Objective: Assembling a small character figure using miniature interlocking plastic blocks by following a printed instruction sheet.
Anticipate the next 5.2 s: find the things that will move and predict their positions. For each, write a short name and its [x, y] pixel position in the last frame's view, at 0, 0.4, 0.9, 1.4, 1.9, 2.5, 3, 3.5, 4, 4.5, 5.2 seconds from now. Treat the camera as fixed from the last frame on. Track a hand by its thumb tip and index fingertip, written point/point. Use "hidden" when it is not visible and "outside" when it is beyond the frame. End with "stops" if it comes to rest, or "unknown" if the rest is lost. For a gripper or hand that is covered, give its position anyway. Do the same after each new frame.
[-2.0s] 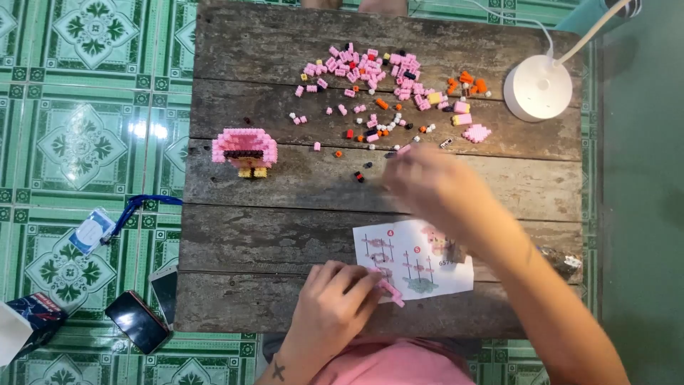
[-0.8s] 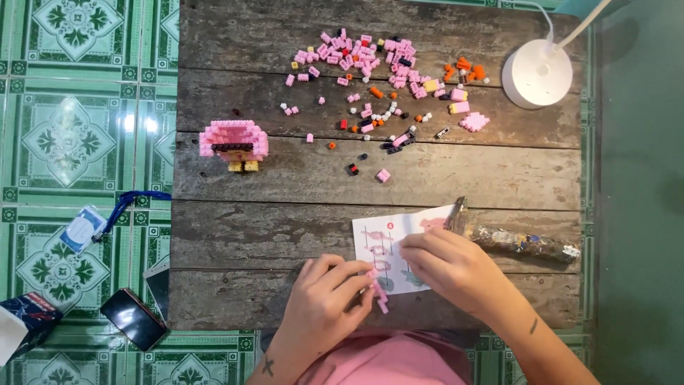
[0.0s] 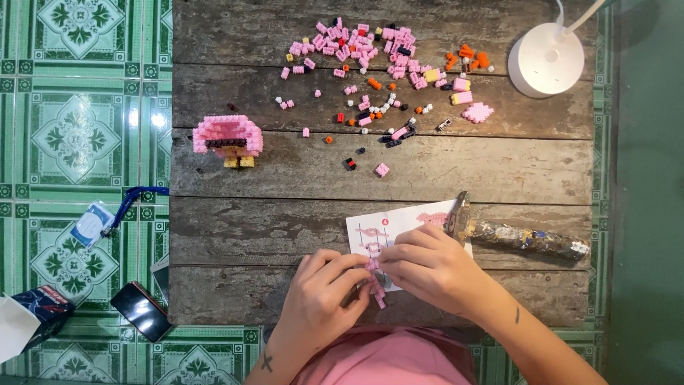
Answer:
small pink block sub-assembly: [376, 284] [377, 286] [376, 286] [377, 285] [379, 284] [380, 280] [374, 272] stops
left hand: [367, 280]/[365, 277] [366, 281]/[367, 275] [370, 284]/[378, 265] [371, 290]/[361, 282] [376, 290]/[363, 279] stops
right hand: [386, 272]/[385, 269] [385, 268]/[389, 270] [367, 174]/[374, 187] [338, 89]/[350, 87] [404, 258]/[404, 249] [403, 261]/[400, 257] [383, 272]/[381, 268] [383, 272]/[382, 270] [383, 273]/[382, 271] [382, 273]/[382, 270] [379, 274]/[385, 278]

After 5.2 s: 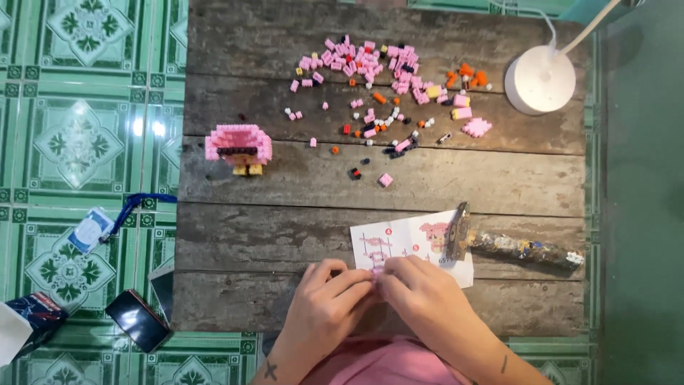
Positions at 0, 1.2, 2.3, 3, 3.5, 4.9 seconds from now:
left hand: [375, 291]/[372, 283] [369, 283]/[371, 276] [370, 289]/[369, 281] [367, 289]/[369, 279] [371, 289]/[368, 278] [369, 291]/[378, 269]
right hand: [383, 282]/[390, 286] [322, 115]/[334, 108] [402, 280]/[401, 274] [388, 274]/[384, 268] [388, 277]/[383, 269] [342, 161]/[356, 175]

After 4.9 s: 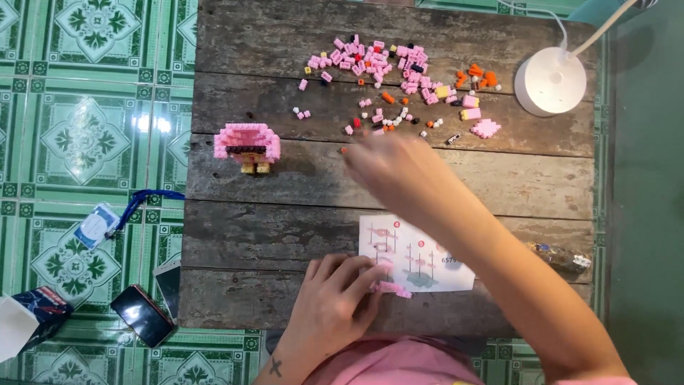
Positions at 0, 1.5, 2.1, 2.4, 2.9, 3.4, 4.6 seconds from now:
right hand: [351, 160]/[365, 175] [399, 278]/[402, 272] [397, 274]/[401, 272] [397, 276]/[398, 274] [422, 115]/[428, 120] [427, 78]/[433, 87] [416, 280]/[413, 268]

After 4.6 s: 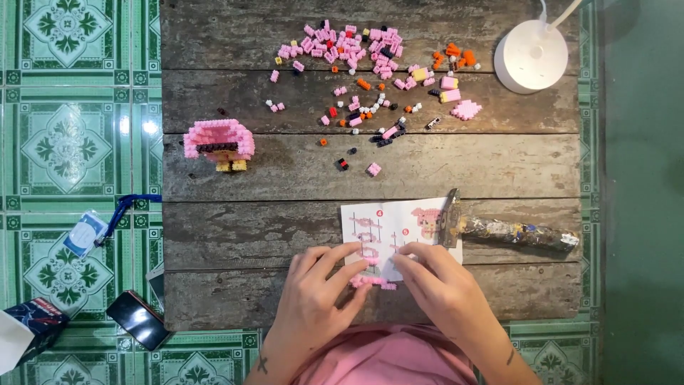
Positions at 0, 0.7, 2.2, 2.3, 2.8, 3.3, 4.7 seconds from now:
right hand: [404, 270]/[400, 258] [390, 269]/[386, 265] [407, 105]/[409, 97] [401, 90]/[408, 79] [411, 245]/[406, 244] [405, 276]/[402, 270] [384, 276]/[390, 273]

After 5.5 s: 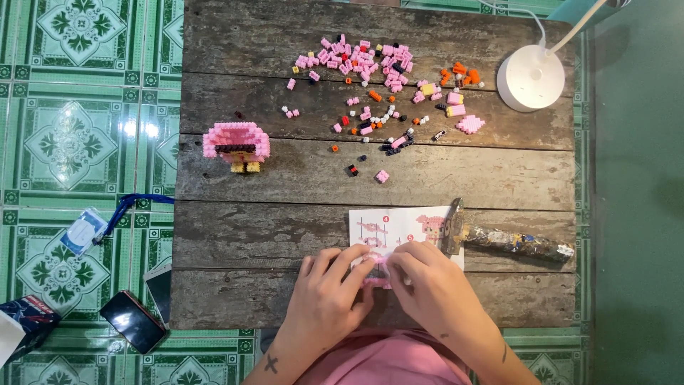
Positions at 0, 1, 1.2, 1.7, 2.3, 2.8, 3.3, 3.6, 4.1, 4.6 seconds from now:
right hand: [392, 267]/[393, 273] [406, 95]/[402, 93] [401, 88]/[405, 87] [416, 235]/[414, 228] [407, 281]/[405, 274] [396, 283]/[398, 278] [398, 285]/[397, 279] [392, 284]/[396, 280] [384, 184]/[383, 180] [409, 288]/[412, 282]

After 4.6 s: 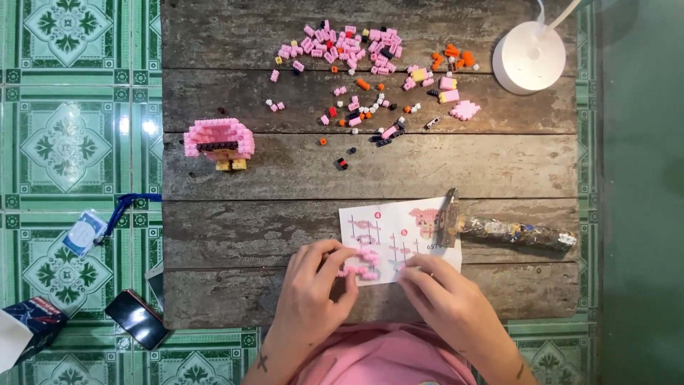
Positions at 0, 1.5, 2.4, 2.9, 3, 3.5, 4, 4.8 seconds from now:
left hand: [350, 272]/[353, 255] [358, 259]/[359, 251] [355, 261]/[365, 246] [356, 261]/[365, 246] [355, 262]/[365, 246] [366, 269]/[359, 252] [378, 259]/[377, 248] [381, 257]/[390, 245]
right hand: [403, 283]/[406, 276] [392, 270]/[387, 267] [391, 277]/[382, 263] [391, 279]/[384, 268] [392, 277]/[385, 269] [390, 271]/[389, 264] [391, 264]/[388, 248] [391, 262]/[386, 255]

